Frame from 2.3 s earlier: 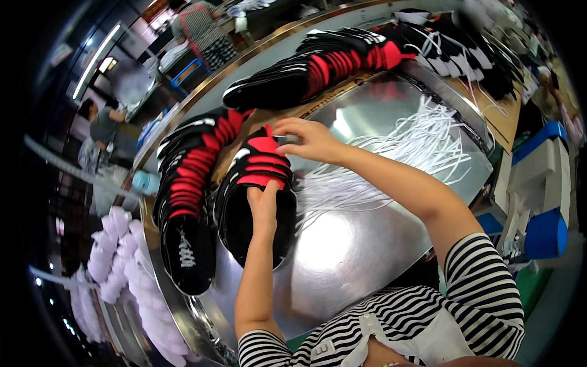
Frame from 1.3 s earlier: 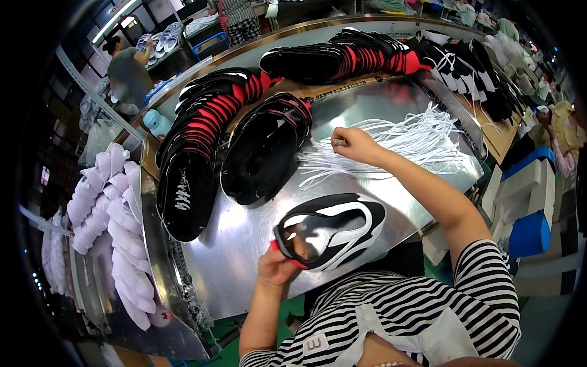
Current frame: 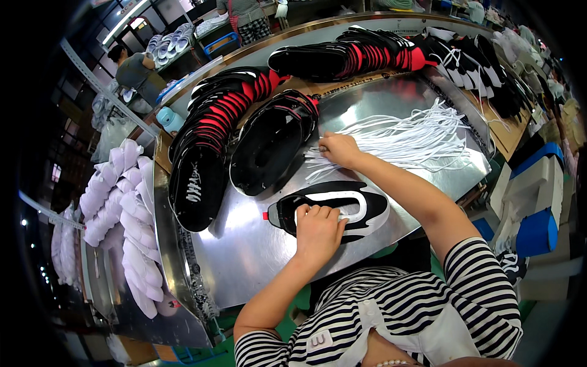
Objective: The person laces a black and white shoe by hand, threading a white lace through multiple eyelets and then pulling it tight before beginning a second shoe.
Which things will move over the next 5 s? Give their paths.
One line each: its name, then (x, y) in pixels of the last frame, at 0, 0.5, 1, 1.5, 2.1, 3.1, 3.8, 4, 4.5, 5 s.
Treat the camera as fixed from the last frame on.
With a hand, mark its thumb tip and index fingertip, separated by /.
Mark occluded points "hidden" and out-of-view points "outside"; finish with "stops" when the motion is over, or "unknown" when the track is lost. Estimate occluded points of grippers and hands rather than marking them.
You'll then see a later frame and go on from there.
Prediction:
black and white shoe upper: (330, 210) (351, 196) (328, 215) (331, 217) (335, 216) (329, 226) (326, 204) (269, 175) (324, 213) (324, 204)
white shoelace: hidden (387, 175) (457, 192) (422, 212) (421, 223) (381, 246) (344, 222) (335, 196) (340, 223) (358, 225)
left hand: (344, 223)/(338, 211) (341, 224)/(334, 218) (331, 225)/(326, 223) (336, 203)/(348, 212) (351, 212)/(357, 211) (341, 226)/(347, 222) (319, 230)/(316, 218) (275, 206)/(269, 195) (327, 225)/(326, 209) (403, 160)/(405, 148)
right hand: (324, 153)/(324, 149) (306, 238)/(300, 227) (427, 217)/(420, 217) (362, 203)/(360, 206) (363, 219)/(364, 220) (381, 213)/(383, 196) (355, 183)/(359, 170) (370, 208)/(371, 194) (423, 163)/(419, 155) (418, 150)/(418, 147)

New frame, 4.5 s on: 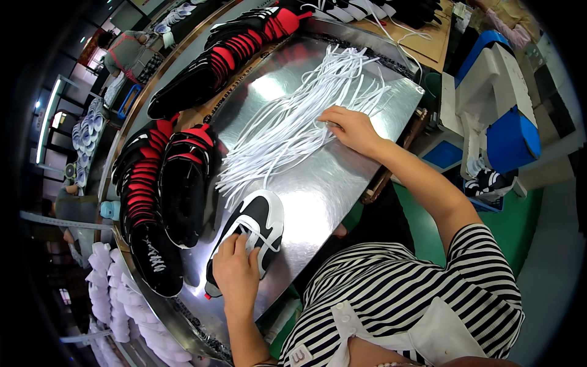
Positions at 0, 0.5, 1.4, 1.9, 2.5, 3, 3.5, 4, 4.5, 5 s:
black and white shoe upper: (248, 239) (240, 233) (256, 257) (230, 233) (251, 220) (260, 220) (265, 218) (263, 220) (262, 219) (274, 221)
white shoelace: (266, 240) (285, 234) (320, 221) (258, 218) (326, 208) (288, 211) (285, 204) (283, 201) (282, 200) (300, 211)
left hand: (255, 248)/(245, 236) (302, 141)/(298, 128) (279, 278)/(259, 265) (257, 243)/(249, 237) (259, 232)/(253, 226) (277, 225)/(272, 219) (275, 212)/(271, 215) (278, 214)/(273, 215) (281, 216)/(274, 216) (289, 233)/(288, 224)
right hand: (332, 129)/(322, 122) (317, 120)/(315, 116) (295, 198)/(290, 195) (269, 237)/(273, 235) (363, 244)/(362, 240) (272, 194)/(273, 191) (297, 212)/(298, 205) (298, 221)/(302, 215) (299, 220)/(303, 215) (309, 227)/(310, 216)

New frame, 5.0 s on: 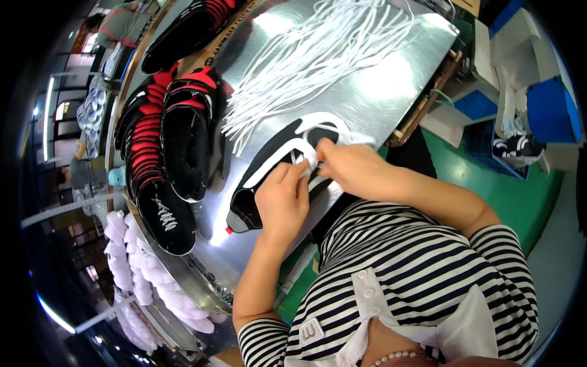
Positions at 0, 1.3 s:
black and white shoe upper: (284, 167) (288, 181)
white shoelace: (315, 154) (315, 185)
left hand: (302, 181)/(301, 169) (289, 183)/(290, 182)
right hand: (325, 173)/(326, 160) (318, 148)/(327, 130)

